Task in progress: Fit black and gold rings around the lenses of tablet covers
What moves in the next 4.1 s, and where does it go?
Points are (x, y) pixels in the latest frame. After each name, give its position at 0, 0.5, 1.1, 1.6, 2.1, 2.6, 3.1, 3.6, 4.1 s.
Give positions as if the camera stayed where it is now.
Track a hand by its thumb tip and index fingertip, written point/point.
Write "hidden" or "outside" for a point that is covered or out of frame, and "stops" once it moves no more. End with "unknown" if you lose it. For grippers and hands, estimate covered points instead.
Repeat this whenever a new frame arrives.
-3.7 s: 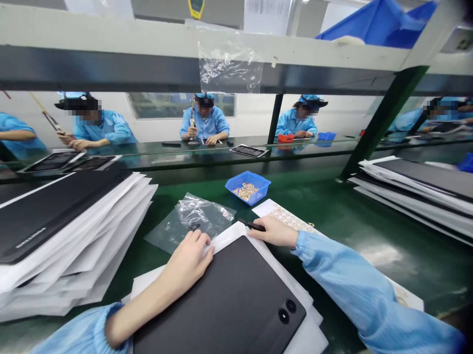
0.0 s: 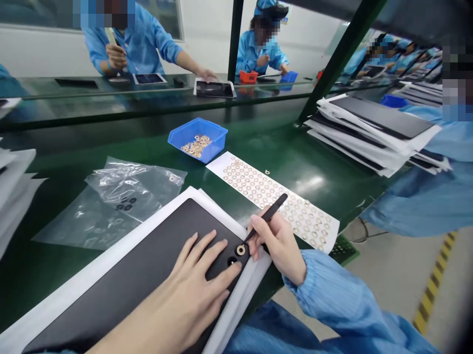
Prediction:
black tweezers: (267, 216) (267, 217) (268, 218) (275, 223) (276, 226) (283, 228) (185, 95) (140, 175) (121, 169)
gold adhesive ring: (240, 250) (239, 249) (239, 249) (239, 247) (240, 248) (246, 261) hidden hidden hidden
left hand: (212, 285)/(239, 268) (210, 280)/(241, 261) (209, 280)/(241, 261) (220, 274)/(242, 251) (226, 273)/(242, 253) (225, 270)/(233, 247) (212, 285)/(218, 260) (56, 235)/(55, 258) (66, 214)/(52, 208)
right hand: (252, 215)/(255, 226) (251, 218)/(256, 228) (249, 222)/(254, 231) (257, 227)/(256, 231) (256, 230)/(255, 235) (270, 232)/(267, 242) (181, 109)/(179, 109) (136, 182)/(143, 182) (113, 185)/(130, 178)

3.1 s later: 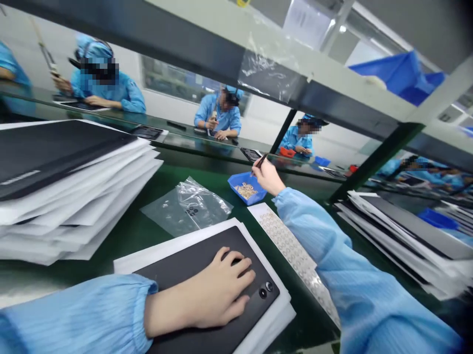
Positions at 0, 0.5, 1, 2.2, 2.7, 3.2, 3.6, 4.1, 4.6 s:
black tweezers: (261, 162) (214, 195) (200, 187) (207, 190) (214, 191) (200, 198) (197, 201) (195, 203) (204, 192)
clear plastic bag of black rings: (187, 208) (186, 209) (186, 209) (188, 206) (191, 205) (197, 202) (198, 199) (199, 199) (195, 201)
left hand: (250, 296)/(255, 281) (163, 211)/(153, 225) (164, 201)/(156, 194) (186, 200)/(185, 204) (186, 200)/(185, 203) (188, 204)/(186, 206) (187, 202)/(186, 204) (192, 203)/(190, 205) (189, 207)/(182, 205)
right hand: (255, 168)/(254, 167) (209, 199)/(214, 201) (192, 195)/(200, 194) (204, 196)/(204, 197) (214, 199)/(214, 193) (193, 205)/(193, 208) (192, 208)/(191, 213) (195, 207)/(194, 214) (199, 203)/(201, 208)

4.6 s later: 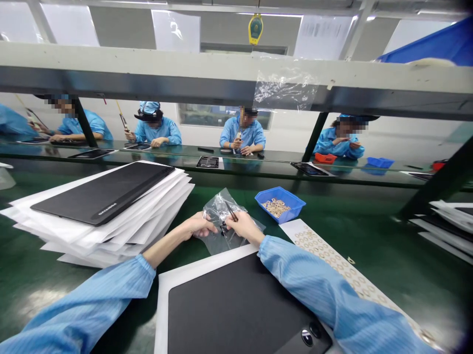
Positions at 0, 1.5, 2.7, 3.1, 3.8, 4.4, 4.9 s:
black tweezers: (231, 212) (331, 315) (354, 305) (361, 309) (224, 215) (256, 220) (285, 243)
black tablet cover with foam sheet: (240, 313) (240, 313) (240, 313) (240, 313) (240, 313) (240, 313) (245, 303)
black lens ring: hidden (313, 338) (318, 328) stops
left hand: (219, 227)/(213, 225) (287, 321)/(290, 332) (284, 333)/(317, 333) (290, 334)/(299, 337) (299, 351)/(292, 329) (261, 289)/(260, 282) (237, 244)/(228, 252)
right hand: (228, 224)/(229, 229) (325, 336)/(329, 341) (343, 306)/(340, 308) (347, 307)/(346, 314) (214, 219)/(219, 222) (250, 222)/(258, 234) (277, 247)/(290, 255)

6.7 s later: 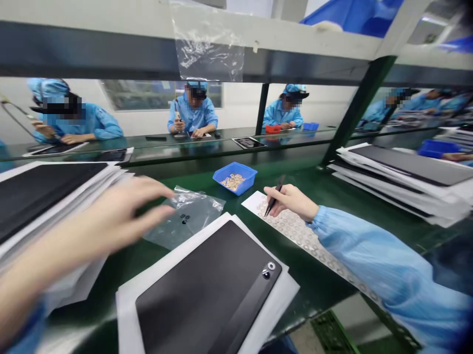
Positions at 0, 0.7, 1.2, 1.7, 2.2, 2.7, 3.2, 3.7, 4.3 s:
black tweezers: (275, 197) (270, 192) (283, 219) (296, 239) (296, 239) (295, 239) (304, 244) (306, 249) (309, 247)
gold adhesive ring: hidden hidden (269, 246) (273, 261) (273, 261) (273, 262) (273, 259) (273, 262) (276, 266)
left hand: (193, 220)/(195, 211) (256, 220)/(256, 211) (251, 215)/(249, 205) (256, 291)/(275, 279) (256, 290)/(277, 275) (257, 289)/(276, 274) (268, 283)/(276, 266) (264, 280)/(268, 264) (265, 280)/(268, 267)
right hand: (261, 188)/(270, 201) (262, 191)/(267, 195) (271, 214)/(277, 221) (283, 235)/(287, 246) (284, 235)/(288, 246) (282, 237)/(286, 247) (289, 244)/(289, 248) (289, 250)/(290, 253) (296, 245)/(296, 250)

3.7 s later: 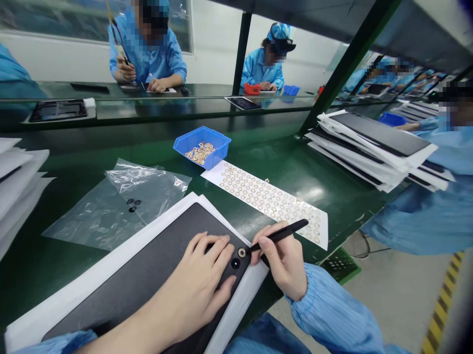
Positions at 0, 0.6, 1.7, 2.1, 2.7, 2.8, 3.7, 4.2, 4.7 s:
black tweezers: (279, 235) (285, 238) (135, 197) (136, 197) (132, 201) (132, 201) (137, 191) (179, 203) (255, 232)
gold adhesive ring: (242, 253) (244, 262) hidden hidden hidden hidden hidden hidden hidden
clear plastic bag of black rings: (120, 206) (120, 206) (120, 203) (116, 194) (123, 192) (122, 193) (121, 200) stops
left hand: (231, 273)/(236, 252) (232, 275)/(237, 257) (84, 201)/(74, 216) (119, 218)/(122, 215) (126, 213)/(120, 210) (124, 214)/(118, 211) (120, 215)/(104, 208) (56, 211)/(24, 210) (214, 265)/(220, 273)
right hand: (260, 238)/(261, 241) (270, 235)/(269, 241) (132, 210)/(142, 208) (134, 203)/(139, 206) (131, 207)/(136, 210) (133, 206)/(138, 211) (139, 200)/(143, 206) (180, 220)/(186, 226) (243, 251)/(248, 253)

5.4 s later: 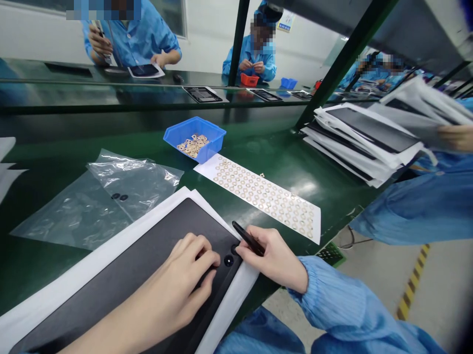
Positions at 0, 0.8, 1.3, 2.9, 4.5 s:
black tweezers: (248, 239) (258, 221) (264, 208) (207, 180) (211, 189)
black tablet cover with foam sheet: (140, 287) (140, 287) (140, 287) (185, 249) hidden
left hand: (210, 270)/(221, 269) (214, 272)/(234, 256) (218, 274)/(218, 276) unknown
right hand: (238, 249)/(251, 254) (247, 228)/(244, 229) (245, 217)/(246, 222) (194, 190)/(205, 196) (193, 194)/(208, 197)

